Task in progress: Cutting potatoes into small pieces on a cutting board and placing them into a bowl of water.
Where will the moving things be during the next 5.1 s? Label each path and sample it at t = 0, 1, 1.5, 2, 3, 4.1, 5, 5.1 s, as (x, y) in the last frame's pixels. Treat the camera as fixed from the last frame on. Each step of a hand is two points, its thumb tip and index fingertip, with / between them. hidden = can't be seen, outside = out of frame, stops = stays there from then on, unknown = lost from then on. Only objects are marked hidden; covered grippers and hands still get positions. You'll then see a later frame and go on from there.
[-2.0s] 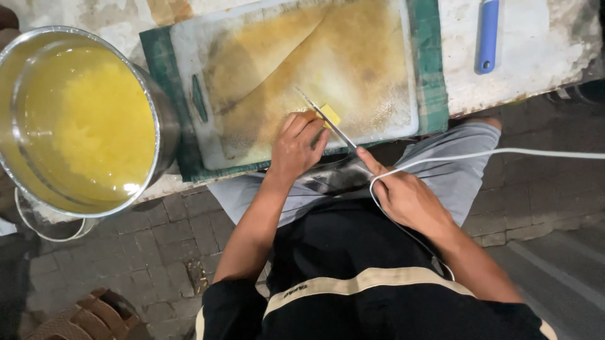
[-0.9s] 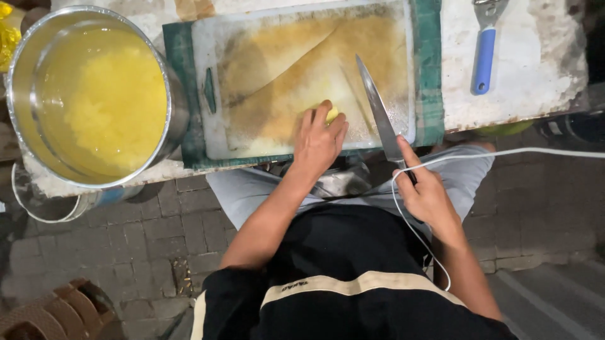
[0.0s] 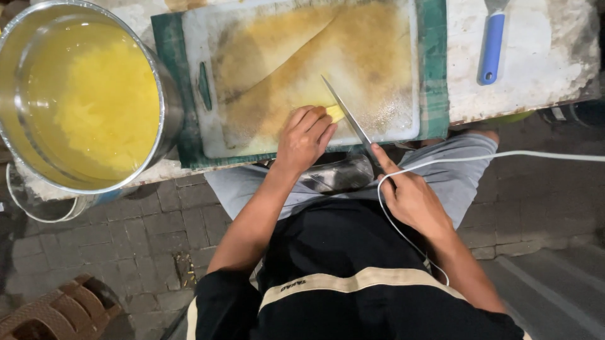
chef's knife with black handle: (357, 127) (347, 124) (345, 122) (343, 130) (350, 128) (315, 125) (370, 94) (389, 101)
peeled yellow potato piece: (332, 114) (327, 112) (328, 113) (331, 113) (327, 118) (299, 92) hidden hidden
left hand: (336, 124)/(331, 120) (333, 121)/(330, 120) (331, 124)/(330, 121) (329, 123)/(328, 120) (325, 129)/(323, 125) (308, 111)/(289, 80) (114, 96)/(89, 67) (134, 92)/(92, 60)
right hand: (384, 182)/(374, 146) (378, 175)/(363, 139) (374, 174)/(360, 138) (373, 181)/(359, 144) (377, 172)/(367, 139) (335, 166)/(329, 130) (384, 132)/(392, 80) (399, 140)/(411, 89)

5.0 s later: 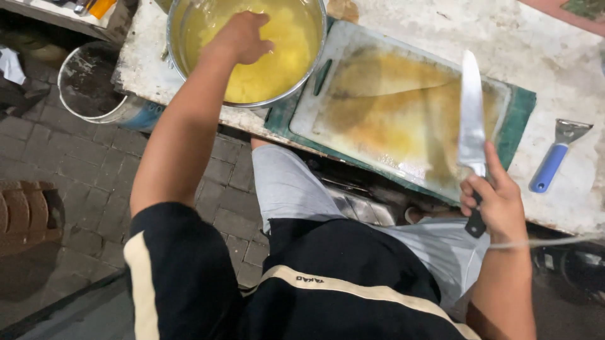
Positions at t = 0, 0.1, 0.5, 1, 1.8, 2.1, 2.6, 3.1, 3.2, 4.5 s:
chef's knife with black handle: (472, 144) (480, 157) (461, 185) (449, 178) (443, 181) (442, 181) (442, 181) (440, 179) (441, 179) (445, 174)
peeled yellow potato piece: hidden hidden hidden hidden hidden (283, 44) hidden hidden hidden (412, 139)
left hand: (271, 42)/(264, 13) (295, 47)/(274, 9) (300, 8)/(288, 25) (304, 52)/(299, 28) (298, 81)/(305, 52) (300, 55)/(299, 52) (273, 86)/(275, 66) (275, 83)/(265, 61) (260, 85)/(260, 73) (395, 125)/(400, 131)
right hand: (471, 177)/(493, 142) (476, 190)/(501, 157) (456, 216)/(479, 186) (446, 210)/(466, 179) (440, 212)/(459, 181) (439, 212)/(459, 180) (439, 211)/(457, 180) (437, 209)/(455, 179) (439, 209)/(455, 180) (440, 215)/(451, 185)

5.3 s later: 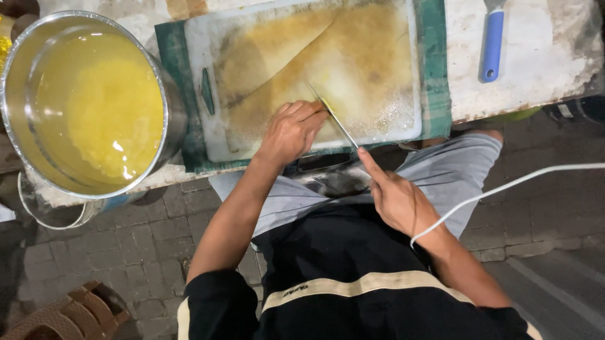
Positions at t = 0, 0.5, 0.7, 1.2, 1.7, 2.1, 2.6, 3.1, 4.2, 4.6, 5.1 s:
chef's knife with black handle: (348, 138) (348, 140) (346, 139) (348, 145) (357, 144) (373, 145) (361, 146) (346, 146) (344, 152) (339, 152) (362, 165)
peeled yellow potato piece: (322, 107) (324, 108) (323, 108) (324, 109) (323, 111) (321, 113) (320, 121) stops
left hand: (322, 122)/(328, 117) (322, 124)/(326, 120) (323, 123)/(328, 120) (323, 125)/(325, 122) (320, 122)/(323, 122) (323, 126)/(326, 109) (328, 130)/(318, 112) (324, 127)/(323, 123) (314, 132)/(314, 131) (315, 131)/(316, 130) (314, 132)/(335, 116)
right hand: (376, 186)/(360, 151) (375, 188)/(361, 154) (374, 188)/(359, 153) (375, 192)/(361, 154) (384, 193)/(372, 155) (394, 190)/(386, 154) (387, 189)/(373, 155) (378, 191)/(360, 155) (377, 197)/(359, 163) (369, 194)/(350, 160) (378, 193)/(372, 159)

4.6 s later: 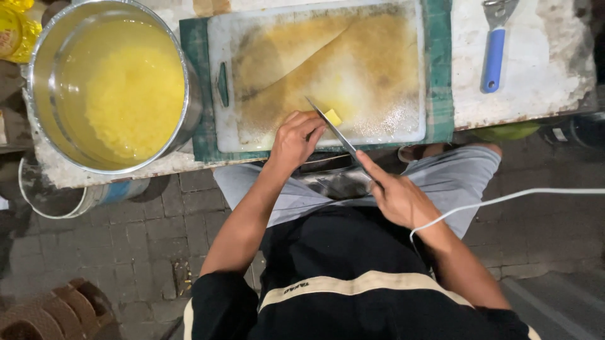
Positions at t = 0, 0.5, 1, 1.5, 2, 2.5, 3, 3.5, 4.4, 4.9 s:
chef's knife with black handle: (347, 145) (367, 162) (336, 152) (223, 133) (380, 122) (377, 163) (360, 161) (364, 164) (405, 147) (413, 149)
peeled yellow potato piece: (331, 118) (333, 120) (316, 112) (122, 74) hidden hidden hidden hidden hidden hidden
left hand: (324, 126)/(326, 124) (323, 127)/(344, 113) (319, 124)/(328, 115) (136, 77)/(114, 60) (105, 83)/(85, 91) (112, 43)/(127, 60) (173, 86)/(152, 65) (163, 80)/(154, 94) (170, 98)/(178, 97) (136, 109)/(133, 106)
right hand: (373, 187)/(357, 154) (382, 190)/(377, 157) (349, 180)/(344, 146) (259, 158)/(224, 115) (394, 154)/(395, 108) (392, 197)/(393, 153) (375, 194)/(373, 151) (376, 196)/(379, 155) (406, 184)/(422, 143) (414, 187)/(429, 145)

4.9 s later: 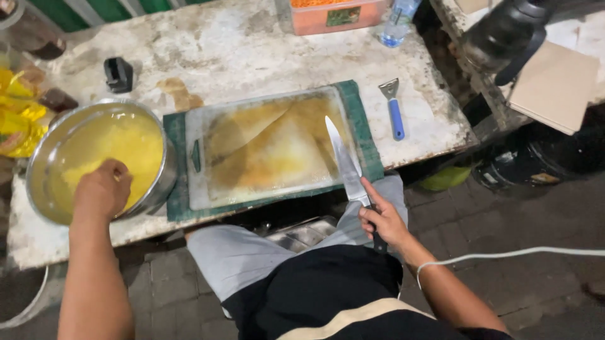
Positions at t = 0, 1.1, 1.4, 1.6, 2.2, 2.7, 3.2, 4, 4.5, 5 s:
chef's knife with black handle: (353, 182) (337, 172) (322, 171) (320, 168) (317, 176) (319, 177) (312, 164) (316, 175) (309, 162) (317, 179)
left hand: (126, 176)/(123, 176) (293, 162)/(298, 163) (296, 167)/(300, 161) (301, 166)/(301, 162) (304, 166)/(302, 164) (303, 164)/(301, 162) (300, 165)/(300, 163) stops
right hand: (360, 211)/(364, 178) (348, 204)/(347, 178) (337, 202)/(331, 175) (337, 199)/(330, 173) (340, 215)/(327, 188) (343, 215)/(331, 189) (332, 195)/(321, 168) (341, 208)/(329, 184) (328, 191)/(316, 165) (341, 211)/(329, 187)

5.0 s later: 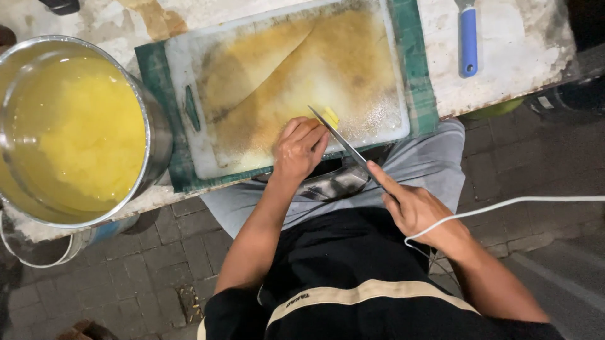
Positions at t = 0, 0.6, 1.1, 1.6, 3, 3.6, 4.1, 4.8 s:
chef's knife with black handle: (354, 154) (336, 134) (388, 134) (372, 145) (333, 155) (321, 141) (316, 136) (339, 163)
peeled yellow potato piece: (328, 119) (327, 117) (327, 118) (311, 127) (307, 136) stops
left hand: (326, 130)/(326, 132) (326, 128)/(327, 130) (326, 132)/(342, 120) (300, 144)/(312, 142) (312, 141)/(310, 129) (311, 140)/(310, 130) (311, 147)/(306, 136) (310, 141)/(308, 134)
right hand: (387, 201)/(370, 164) (363, 175)/(345, 137) (403, 174)/(400, 141) (389, 183)/(382, 147) (364, 195)/(343, 161) (356, 183)/(335, 147) (344, 171)/(324, 135) (374, 205)/(355, 170)

